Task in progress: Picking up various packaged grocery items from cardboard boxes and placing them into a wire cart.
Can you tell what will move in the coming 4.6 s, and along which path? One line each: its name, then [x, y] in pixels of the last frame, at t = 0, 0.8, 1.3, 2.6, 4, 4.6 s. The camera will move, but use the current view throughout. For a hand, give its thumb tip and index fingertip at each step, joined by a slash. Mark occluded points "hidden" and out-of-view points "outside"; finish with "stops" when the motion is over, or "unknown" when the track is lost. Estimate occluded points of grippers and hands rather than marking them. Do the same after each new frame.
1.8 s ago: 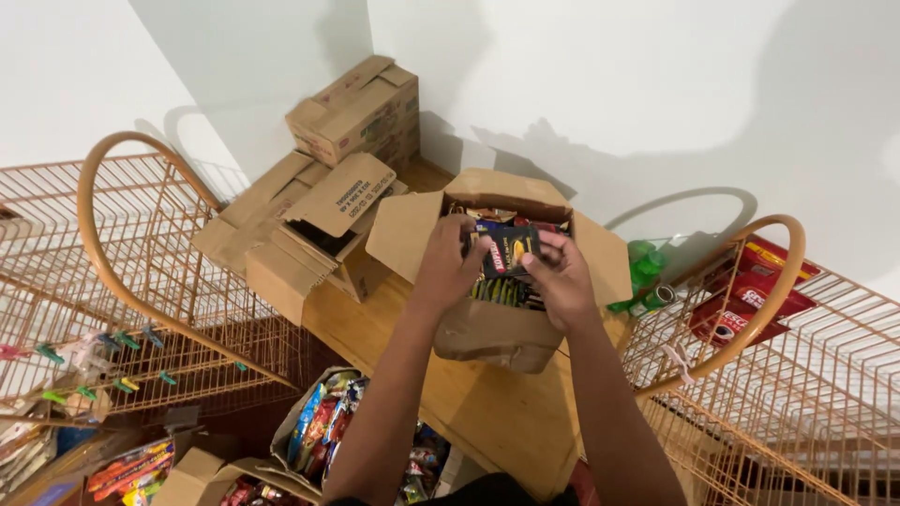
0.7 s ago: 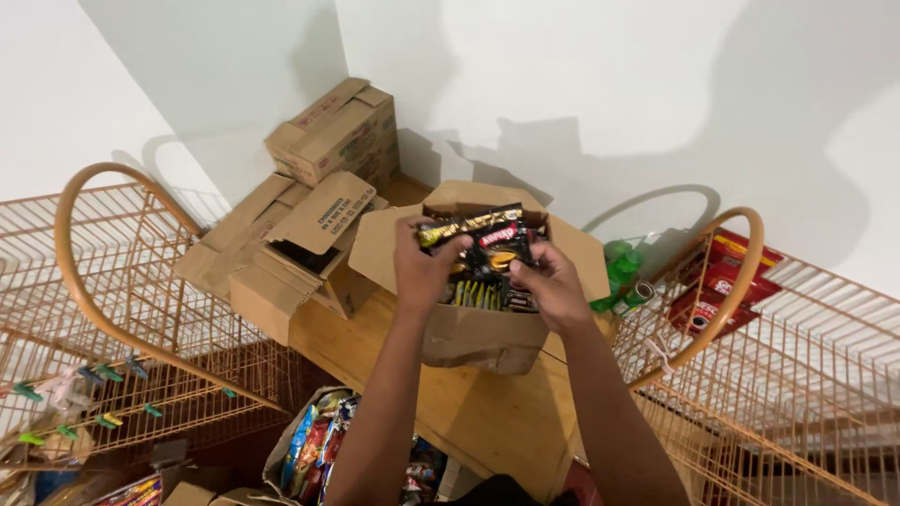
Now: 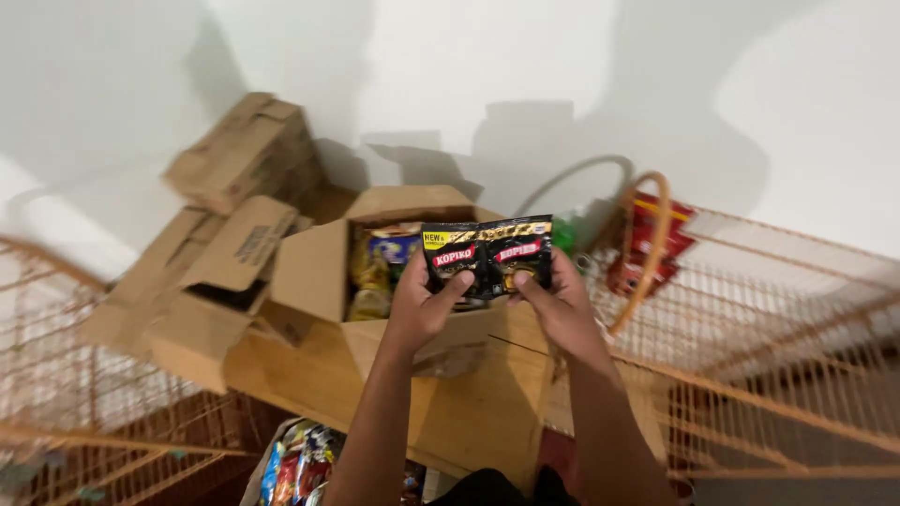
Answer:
black Kopiko coffee twin sachet: [487, 259] [756, 345] [741, 350] [722, 355] stops
yellow Energen sachet strip: [370, 288] [370, 288] [370, 288] [370, 288] [394, 260] [431, 264]
left hand: [468, 273]/[458, 245] [732, 345]/[716, 323] [713, 352]/[689, 316] [454, 306]/[449, 295] [385, 251]/[357, 237] [417, 263]/[401, 242]
right hand: [522, 272]/[520, 249] [778, 366]/[791, 357] [756, 370]/[772, 363] [525, 317]/[520, 314] [396, 257]/[402, 251] [441, 240]/[443, 238]

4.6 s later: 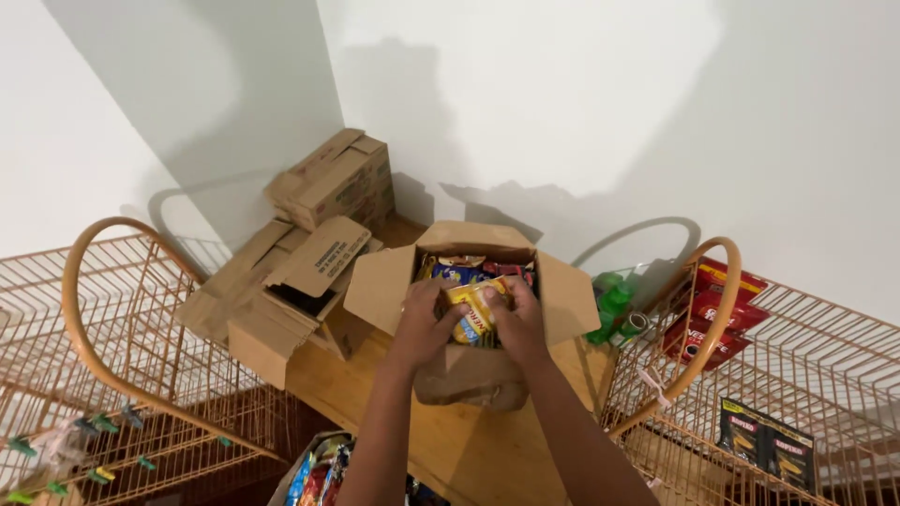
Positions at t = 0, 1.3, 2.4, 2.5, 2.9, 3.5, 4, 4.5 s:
yellow Energen sachet strip: [475, 308] [485, 310] [488, 290] [491, 286] [499, 261] [631, 149] [478, 204] [510, 257]
left hand: [464, 308]/[452, 286] [463, 308]/[444, 277] [484, 246]/[471, 217] [498, 239]/[489, 202] [450, 200]/[460, 178] [436, 248]/[438, 244] [432, 141]/[443, 133] [504, 215]/[520, 196]
right hand: [489, 288]/[491, 286] [498, 292]/[495, 289] [516, 292]/[499, 270] [503, 311]/[490, 251] [477, 273]/[486, 229] [658, 176]/[611, 136] [534, 223]/[530, 211] [503, 249]/[509, 224]

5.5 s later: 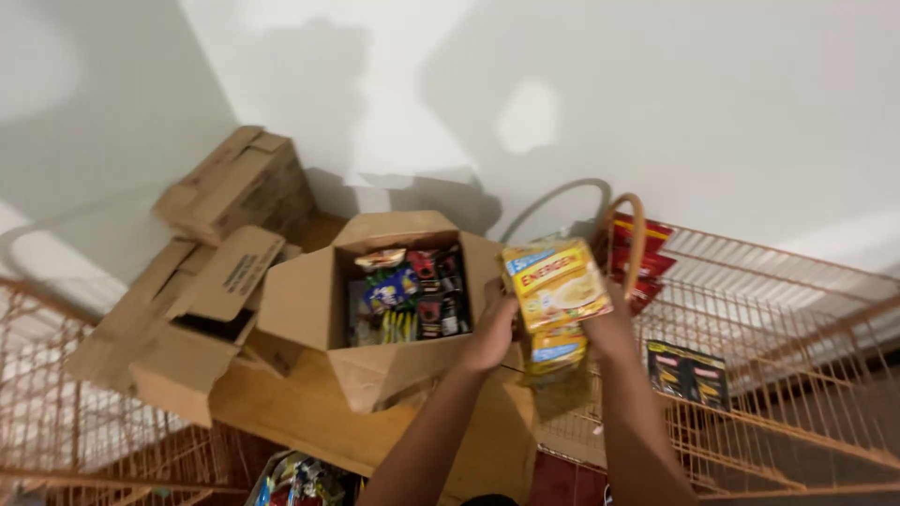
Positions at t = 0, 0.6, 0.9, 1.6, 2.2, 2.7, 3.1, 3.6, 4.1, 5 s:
yellow Energen sachet strip: [557, 309] [522, 386] [514, 394] [513, 379] [521, 375] [524, 361] [527, 363] [530, 351] [506, 407] [523, 401]
left hand: [519, 293]/[517, 281] [509, 352]/[522, 360] [503, 376]/[487, 349] [511, 353]/[499, 335] [519, 347]/[521, 340] [532, 369]/[509, 338] [537, 385]/[512, 339] [507, 353]/[508, 347] [490, 385]/[495, 391] [512, 387]/[493, 375]
right hand: [570, 285]/[566, 274] [531, 365]/[525, 362] [534, 372]/[528, 369] [544, 359]/[528, 372] [543, 361]/[531, 353] [553, 347]/[547, 344] [564, 346]/[555, 343] [548, 320]/[564, 294] [520, 374]/[523, 358] [539, 381]/[527, 360]

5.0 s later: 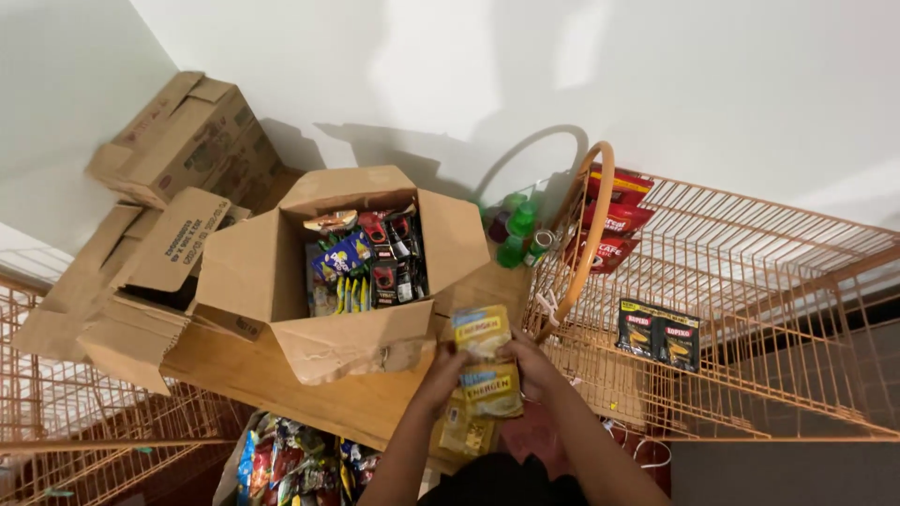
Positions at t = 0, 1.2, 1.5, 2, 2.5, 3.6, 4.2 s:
yellow Energen sachet strip: [485, 368] [518, 317] [533, 330] [517, 316] [510, 312] [532, 300] [493, 334]
left hand: [474, 355]/[456, 342] [485, 293]/[491, 292] [491, 291]/[491, 283] [488, 300]/[490, 286] [484, 326]/[477, 290] [446, 333]/[480, 360] [488, 335]/[483, 315]
right hand: [501, 348]/[491, 326] [533, 325]/[527, 304] [561, 306]/[546, 293] [535, 301]/[526, 280] [537, 291]/[522, 274] [540, 308]/[543, 278] [497, 340]/[521, 314]

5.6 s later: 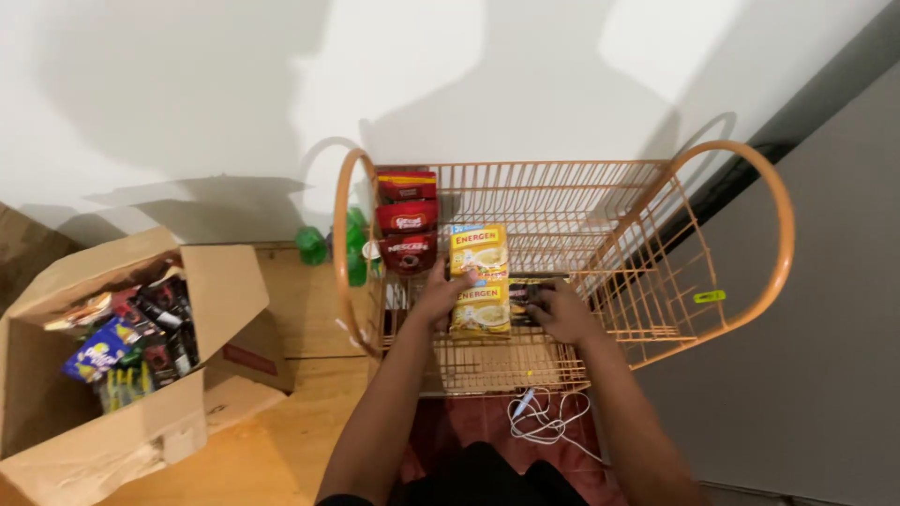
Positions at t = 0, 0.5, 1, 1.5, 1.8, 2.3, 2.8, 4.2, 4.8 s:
black Kopiko coffee twin sachet: [532, 299] [550, 307] stops
yellow Energen sachet strip: [480, 280] [479, 293] [474, 287] [475, 283] [478, 286] [486, 301] stops
yellow and blue Birch Tree sachet strip: [127, 384] [127, 384] [127, 384] [127, 384] [127, 384] [127, 384] [127, 384] [149, 384] [9, 398]
left hand: [476, 274]/[464, 256] [479, 286]/[462, 271] [461, 291]/[454, 269] [464, 290]/[448, 269] [466, 292]/[447, 272] [451, 332]/[441, 303] [228, 462]/[238, 435] [83, 430]/[78, 410] outside
right hand: [528, 314]/[532, 307] [494, 305]/[496, 292] [488, 303]/[494, 289] [492, 291]/[506, 275] [491, 290]/[504, 274] [459, 316]/[462, 294] [276, 412]/[272, 393] [104, 366]/[105, 355] [36, 396]/[64, 385]

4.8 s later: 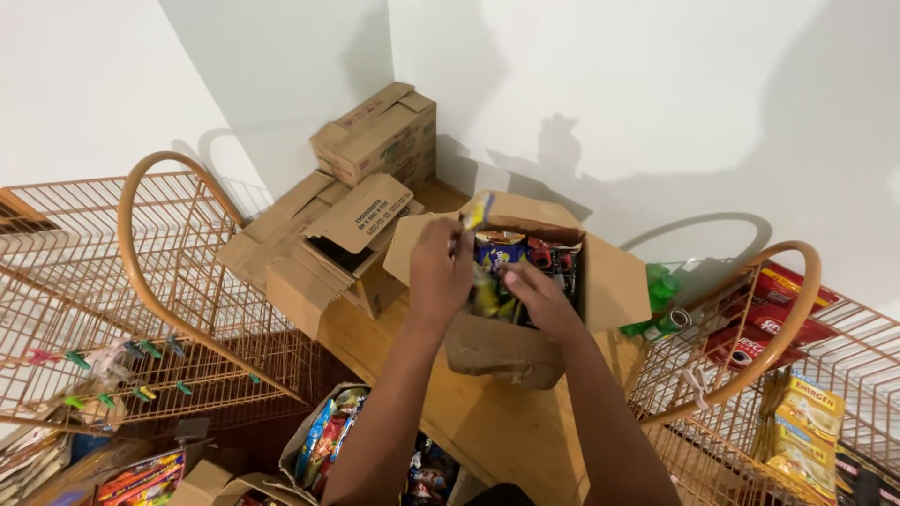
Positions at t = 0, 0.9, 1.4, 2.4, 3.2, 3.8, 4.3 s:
yellow and blue Birch Tree sachet strip: [481, 260] [513, 240] [543, 270] [545, 287] [535, 285] [526, 297] [510, 304]
left hand: [471, 237]/[464, 235] [443, 246]/[430, 213] [523, 315]/[518, 251] [530, 324]/[535, 291] [548, 222]/[567, 216] [537, 309]/[554, 283] [497, 196]/[547, 214]
right hand: [512, 273]/[505, 272] [568, 248]/[571, 200] [581, 209]/[560, 219] [594, 228]/[536, 228] [545, 322]/[524, 264] [553, 222]/[540, 220] [521, 315]/[505, 288]

